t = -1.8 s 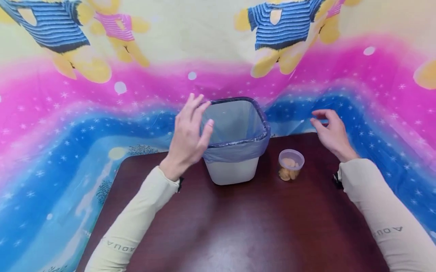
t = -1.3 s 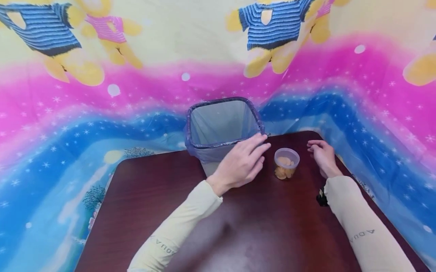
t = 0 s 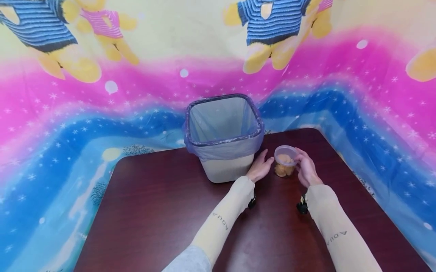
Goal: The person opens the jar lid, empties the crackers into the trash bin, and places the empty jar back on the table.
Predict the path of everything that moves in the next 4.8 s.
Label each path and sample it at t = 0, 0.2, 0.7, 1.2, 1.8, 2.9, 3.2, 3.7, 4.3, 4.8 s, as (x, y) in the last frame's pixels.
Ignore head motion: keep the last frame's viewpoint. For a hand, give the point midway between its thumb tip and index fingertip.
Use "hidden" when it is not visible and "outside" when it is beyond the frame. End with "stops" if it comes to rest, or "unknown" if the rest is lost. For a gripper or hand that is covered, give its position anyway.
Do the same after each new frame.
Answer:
clear plastic cracker jar: (285, 164) (285, 164) (285, 164) (285, 164) (284, 165) (281, 172) (279, 174) (276, 178) (271, 182) (268, 184)
round translucent jar lid: (286, 156) (286, 156) (286, 155) (286, 156) (285, 156) (282, 164) (281, 166) (278, 171) (272, 175) (269, 177)
left hand: (273, 152) (275, 153) (280, 154) (280, 155) (280, 156) (278, 163) (277, 164) (274, 169) (268, 172) (265, 174)
right hand: (298, 153) (297, 151) (296, 150) (296, 151) (295, 151) (293, 159) (291, 161) (289, 167) (282, 170) (280, 171)

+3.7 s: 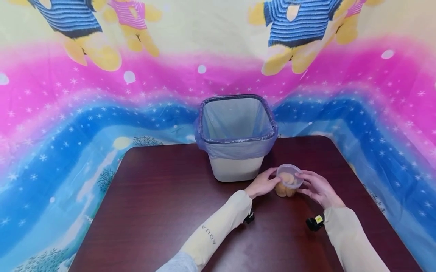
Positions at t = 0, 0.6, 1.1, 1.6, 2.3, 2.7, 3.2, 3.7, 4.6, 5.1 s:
clear plastic cracker jar: (287, 183) (282, 186) (278, 188) (274, 191) (260, 197) (251, 200) (239, 203) (235, 206) stops
round translucent jar lid: (290, 175) (284, 179) (280, 181) (275, 183) (262, 190) (253, 193) (240, 197) (236, 199) stops
left hand: (284, 173) (278, 176) (275, 178) (270, 181) (256, 189) (247, 191) (234, 195) (230, 198) (242, 202) (241, 201)
right hand: (300, 173) (292, 175) (290, 176) (284, 180) (271, 187) (262, 189) (248, 196) (241, 202) stops

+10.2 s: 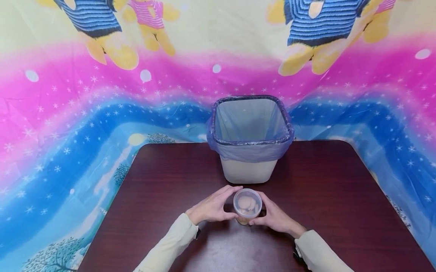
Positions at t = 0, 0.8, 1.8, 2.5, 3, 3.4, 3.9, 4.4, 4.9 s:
left hand: (242, 203) (243, 202) (251, 205) (259, 208) (258, 208) (255, 207) (250, 207) (246, 206) (243, 205)

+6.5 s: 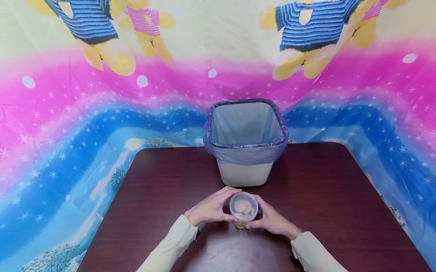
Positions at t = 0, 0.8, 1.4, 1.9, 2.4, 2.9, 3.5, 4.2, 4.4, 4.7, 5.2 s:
left hand: (242, 207) (253, 210) (253, 211) (251, 211) (248, 210) (246, 209) (238, 207) (237, 205) (238, 205) (239, 206) (248, 209)

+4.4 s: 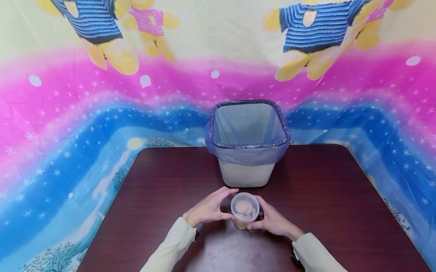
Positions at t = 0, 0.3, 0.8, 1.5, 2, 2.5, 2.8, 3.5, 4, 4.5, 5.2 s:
left hand: (239, 206) (241, 206) (250, 210) (255, 211) (254, 212) (248, 211) (244, 210) (238, 205) (239, 205) (240, 205) (251, 210)

